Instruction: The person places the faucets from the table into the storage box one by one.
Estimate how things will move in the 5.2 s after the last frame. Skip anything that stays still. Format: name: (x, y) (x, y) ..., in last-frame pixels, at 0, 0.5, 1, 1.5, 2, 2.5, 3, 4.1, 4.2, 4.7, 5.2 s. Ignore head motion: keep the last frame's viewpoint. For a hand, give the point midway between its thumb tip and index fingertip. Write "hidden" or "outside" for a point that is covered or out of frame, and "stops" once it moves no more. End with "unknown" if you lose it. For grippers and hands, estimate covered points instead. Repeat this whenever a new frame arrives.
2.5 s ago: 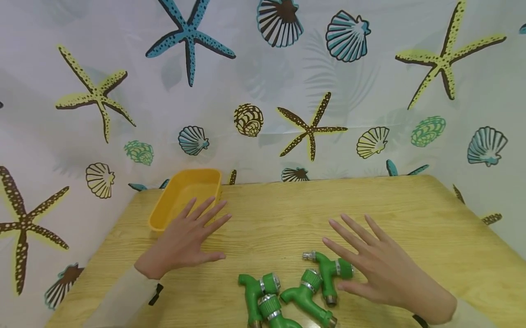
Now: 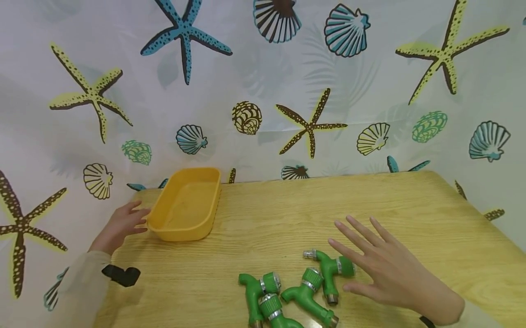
yellow plastic storage box: (186, 203) (186, 203) (186, 203) (187, 204) (186, 205) (186, 208) (187, 210) (211, 219) (215, 221) (226, 223) (234, 225)
left hand: (152, 202) (155, 207) (158, 209) (159, 212) (160, 214) (158, 217) (159, 220) (183, 229) (185, 230) (196, 234) (204, 236)

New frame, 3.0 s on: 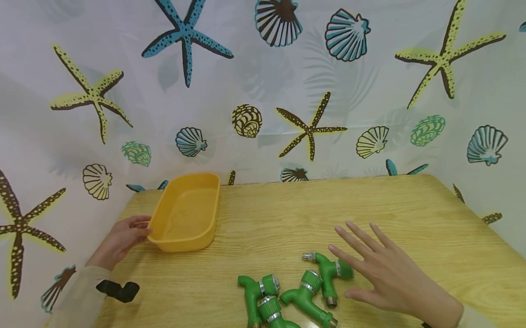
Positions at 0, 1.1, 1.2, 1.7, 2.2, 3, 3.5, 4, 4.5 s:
yellow plastic storage box: (187, 211) (211, 220) (214, 223) (225, 225) (233, 227) (251, 228) stops
left hand: (159, 222) (182, 231) (185, 231) (196, 235) (203, 237) (221, 238) stops
right hand: (333, 264) (333, 265) (334, 265) (334, 266) (335, 265) (339, 266) (338, 262) (337, 257) (331, 252)

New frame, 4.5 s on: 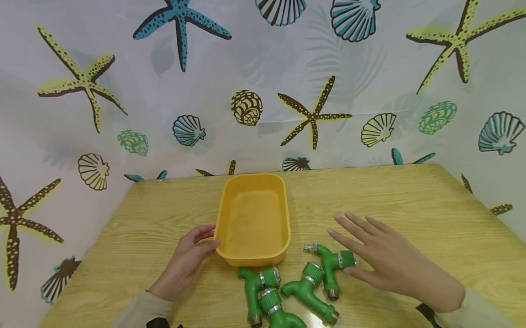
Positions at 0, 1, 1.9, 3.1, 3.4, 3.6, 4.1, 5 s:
green faucet with silver nozzle: (331, 262) (331, 262) (329, 263) (328, 263) (328, 262) (330, 260) (336, 257) (347, 242)
right hand: (333, 246) (323, 257) (325, 261) (322, 260) (322, 260) (325, 259) (329, 253) (340, 240)

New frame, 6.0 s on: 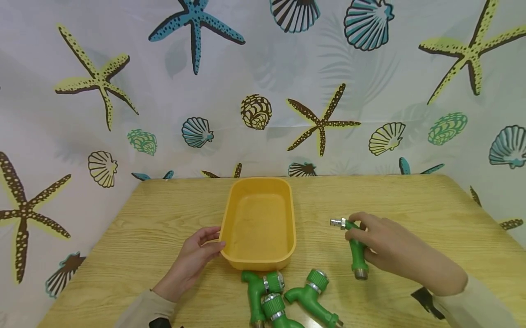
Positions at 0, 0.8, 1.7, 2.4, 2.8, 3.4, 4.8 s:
green faucet with silver nozzle: (358, 241) (341, 231) (328, 229) (320, 226) (309, 228) (293, 230) (274, 226)
right hand: (349, 239) (335, 229) (323, 227) (316, 222) (302, 225) (288, 225) (271, 223)

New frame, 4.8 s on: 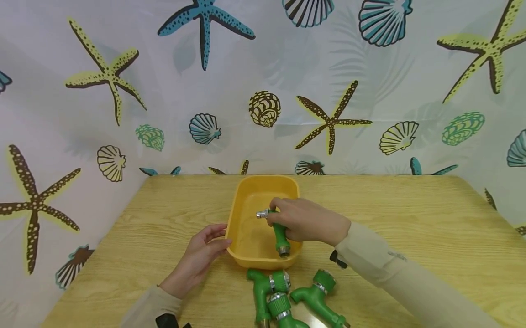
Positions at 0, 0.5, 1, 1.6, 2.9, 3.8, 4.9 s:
green faucet with silver nozzle: (280, 227) (277, 224) (271, 225) (273, 228) (273, 230) stops
right hand: (277, 224) (274, 221) (270, 223) (272, 228) (273, 228) (267, 220) (292, 215)

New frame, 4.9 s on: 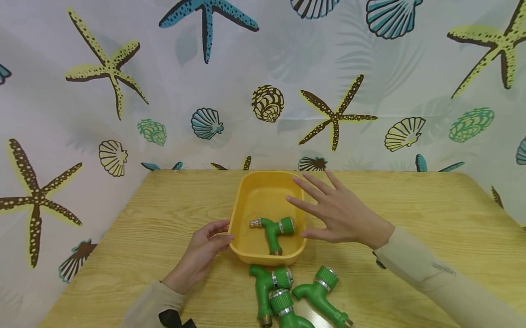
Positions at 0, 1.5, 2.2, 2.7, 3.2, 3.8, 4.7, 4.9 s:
right hand: (295, 212) (329, 228) (323, 241) (316, 259) (312, 274) (309, 281) (305, 293) (303, 293)

